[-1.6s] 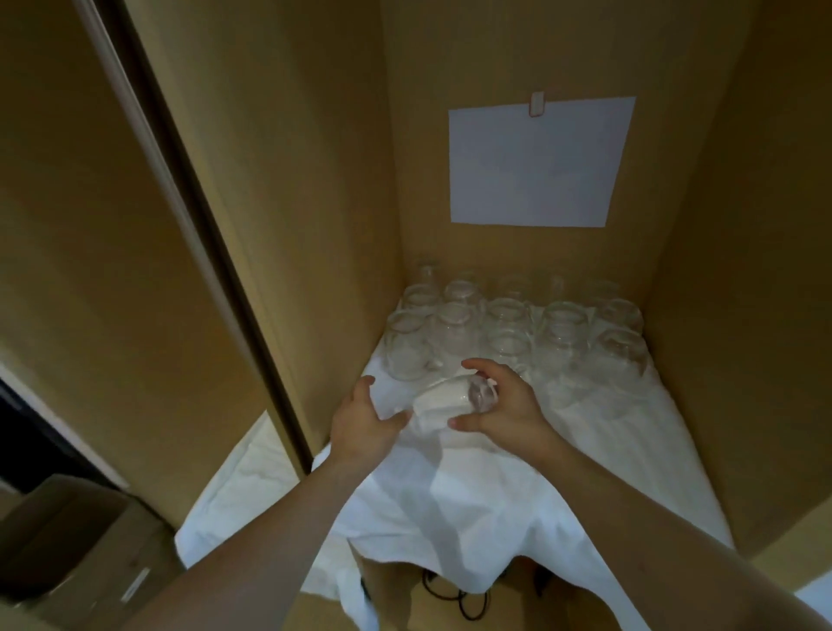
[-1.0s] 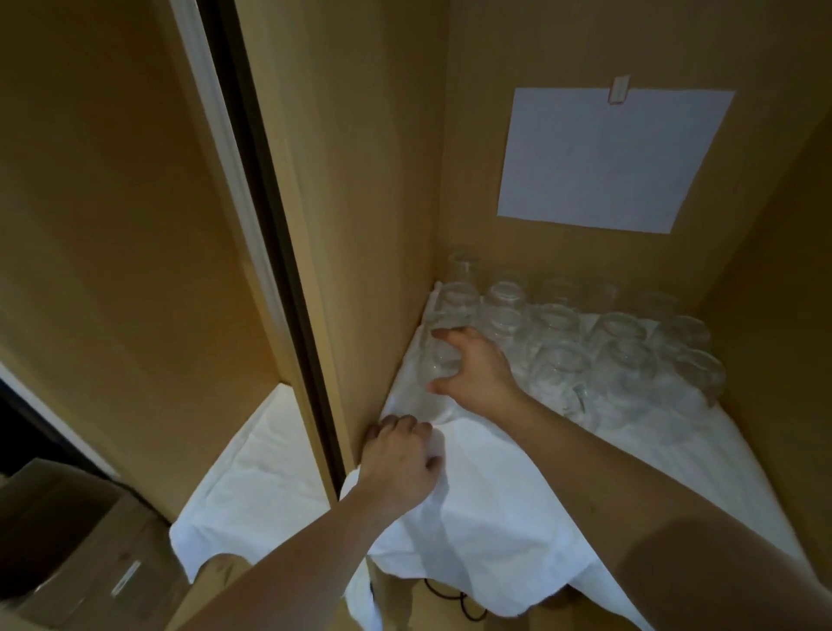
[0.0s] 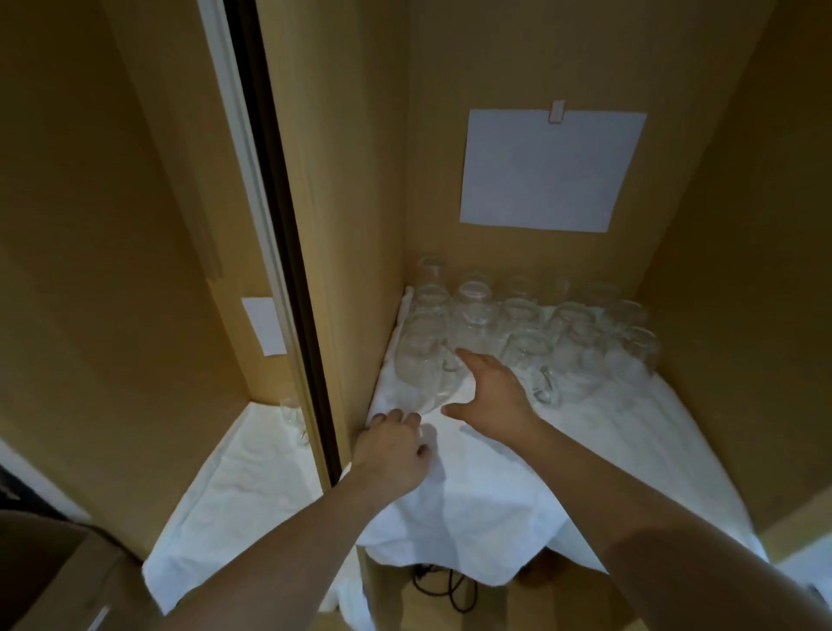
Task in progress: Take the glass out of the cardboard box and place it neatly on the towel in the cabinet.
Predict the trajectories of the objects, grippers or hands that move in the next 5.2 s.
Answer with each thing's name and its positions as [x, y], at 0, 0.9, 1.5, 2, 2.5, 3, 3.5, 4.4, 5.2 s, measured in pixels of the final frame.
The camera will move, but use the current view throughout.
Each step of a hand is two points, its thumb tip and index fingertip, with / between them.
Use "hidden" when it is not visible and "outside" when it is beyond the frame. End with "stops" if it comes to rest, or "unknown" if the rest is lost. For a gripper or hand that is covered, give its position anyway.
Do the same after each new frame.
left hand: [423, 440]/[412, 428] [380, 542]/[355, 496] [164, 561]/[155, 508] [97, 574]/[98, 526] [163, 492]/[159, 460] [193, 453]/[188, 430] [182, 423]/[186, 406] [236, 393]/[232, 387] [294, 405]/[281, 388]
right hand: [439, 409]/[459, 346] [405, 577]/[419, 479] [181, 621]/[230, 516] [110, 630]/[165, 541] [182, 518]/[225, 466] [215, 474]/[249, 440] [193, 446]/[233, 423] [259, 421]/[284, 418] [282, 432]/[292, 435]

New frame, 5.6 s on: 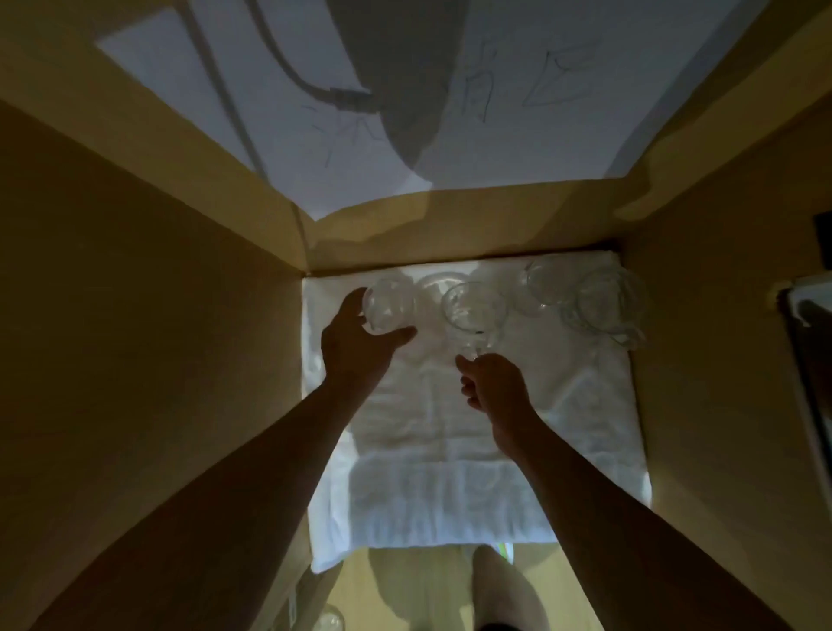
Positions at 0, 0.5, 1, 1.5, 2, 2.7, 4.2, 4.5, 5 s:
tall clear glass: [390, 306] [338, 360] hidden hidden hidden hidden hidden hidden hidden
dimpled glass mug: [473, 312] [469, 349] hidden hidden hidden hidden hidden hidden hidden
left hand: [418, 327]/[374, 290] [380, 423]/[328, 358] unknown
right hand: [454, 360]/[463, 372] [472, 387]/[464, 424] unknown

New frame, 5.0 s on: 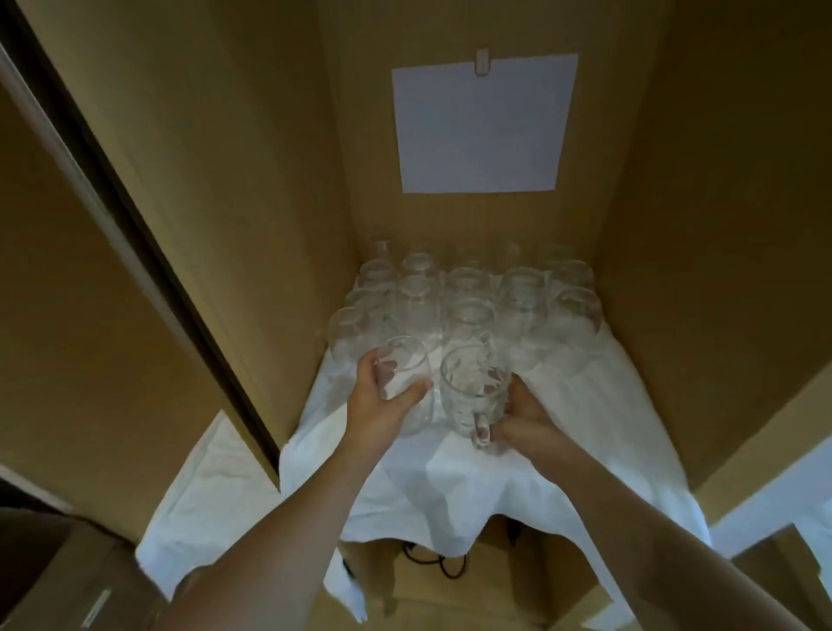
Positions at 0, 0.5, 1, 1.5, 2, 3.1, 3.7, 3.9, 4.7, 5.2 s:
tall clear glass: [404, 379] [409, 369] [391, 359] [378, 366] [406, 347] hidden [413, 341] stops
dimpled glass mug: [474, 389] [471, 391] [476, 387] [475, 395] [475, 389] [456, 384] [466, 371] stops
left hand: [429, 382]/[393, 352] [433, 372]/[396, 337] [428, 410]/[387, 360] [387, 415]/[382, 345] [394, 378]/[418, 340] [403, 362]/[413, 296] [337, 422]/[311, 362] [265, 482]/[236, 417] [9, 586]/outside [14, 606]/[19, 546]
right hand: [467, 433]/[480, 382] [471, 439]/[484, 390] [465, 443]/[478, 392] [469, 447]/[491, 392] [474, 422]/[462, 347] [465, 385]/[431, 332] [386, 425]/[365, 364] [321, 466]/[301, 401] [74, 602]/[90, 518] outside/[99, 550]

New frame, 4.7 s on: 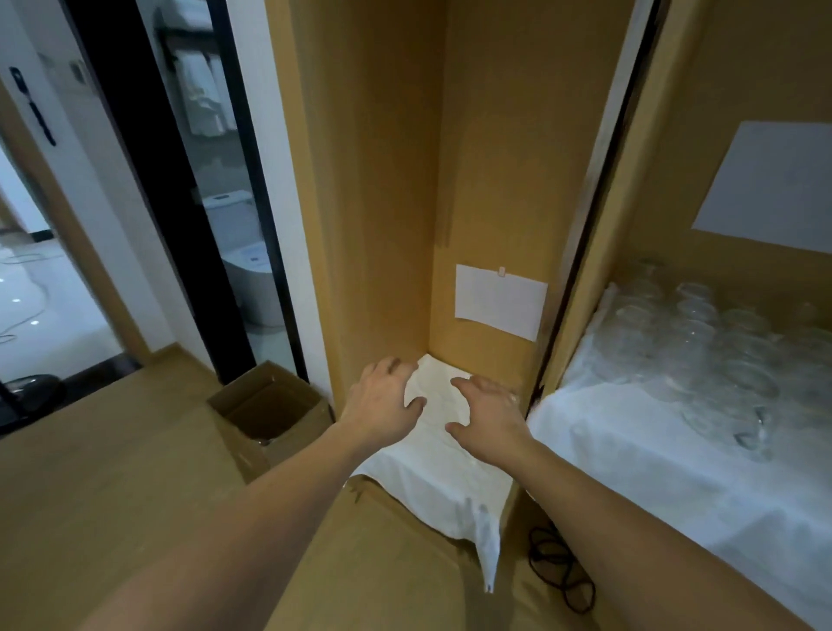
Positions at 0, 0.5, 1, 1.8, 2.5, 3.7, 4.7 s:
tall clear glass: hidden [508, 395] [508, 395] [508, 395] [508, 395] [511, 393] [468, 308]
glass mug with red sticker: hidden [527, 409] [527, 409] [527, 409] [527, 409] [530, 416] [497, 331]
left hand: [427, 390]/[413, 358] [399, 408]/[396, 377] [419, 374]/[416, 349] [426, 344]/[431, 326] [444, 342]/[452, 329] [510, 393]/[513, 380] [470, 307]/[464, 296]
right hand: [446, 420]/[454, 376] [412, 439]/[429, 403] [434, 395]/[454, 368] [435, 361]/[458, 351] [452, 364]/[479, 365] [509, 421]/[527, 431] [496, 329]/[486, 334]

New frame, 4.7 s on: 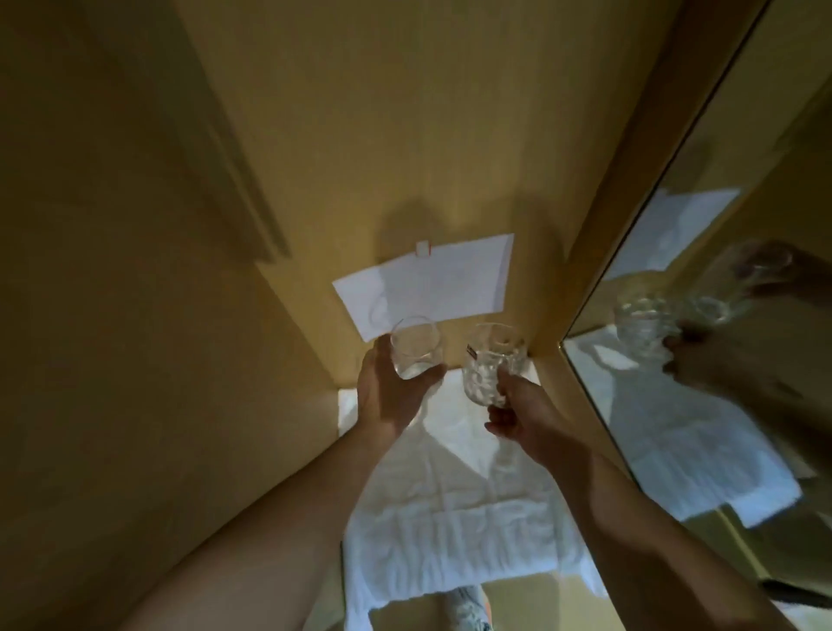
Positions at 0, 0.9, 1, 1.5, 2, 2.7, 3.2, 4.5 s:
tall clear glass: [417, 351] [397, 420] [442, 494] outside hidden outside outside outside
glass mug with red sticker: [494, 363] [738, 580] outside hidden hidden hidden outside outside
right hand: [499, 368]/[486, 385] outside outside unknown

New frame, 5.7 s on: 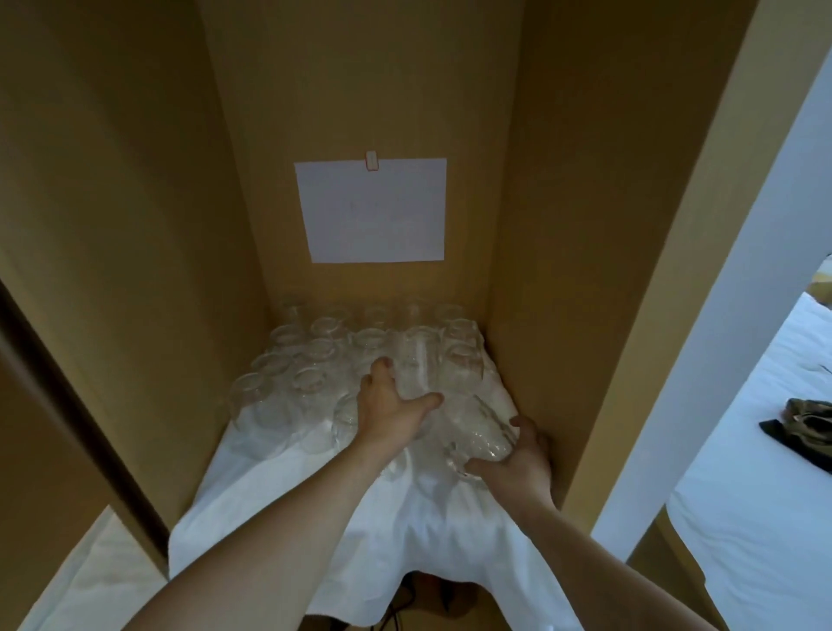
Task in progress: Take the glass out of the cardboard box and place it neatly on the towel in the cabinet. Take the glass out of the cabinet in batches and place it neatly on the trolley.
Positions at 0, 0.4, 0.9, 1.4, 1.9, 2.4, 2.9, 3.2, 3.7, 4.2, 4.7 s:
tall clear glass: [417, 377] [397, 417] [423, 412] stops
tall clear glass: [290, 314] [290, 314] [290, 314] [290, 314] [290, 314] [291, 309] [292, 305] [292, 308] [279, 272] [282, 221] [329, 295]
clear glass mug: hidden hidden hidden [334, 310] [334, 310] [334, 310] [331, 303] [334, 308] [334, 278] [370, 223] [441, 306]
left hand: [447, 393]/[392, 359] [409, 414]/[404, 370] [416, 421]/[438, 387] [435, 407]/[434, 365] [373, 342]/[372, 325] [315, 304]/[304, 306] [320, 300]/[306, 292] [306, 318]/[301, 294] [294, 285]/[286, 258] [308, 211]/[258, 217] [331, 301]/[339, 298]
right hand: [461, 463]/[505, 419] [500, 442]/[485, 388] [484, 439]/[453, 389] [444, 401]/[445, 375] [383, 337]/[384, 321] [337, 314]/[334, 305] [314, 319]/[321, 317] [322, 329]/[328, 319] [321, 292]/[323, 286] [387, 205]/[396, 216] [438, 298]/[443, 293]

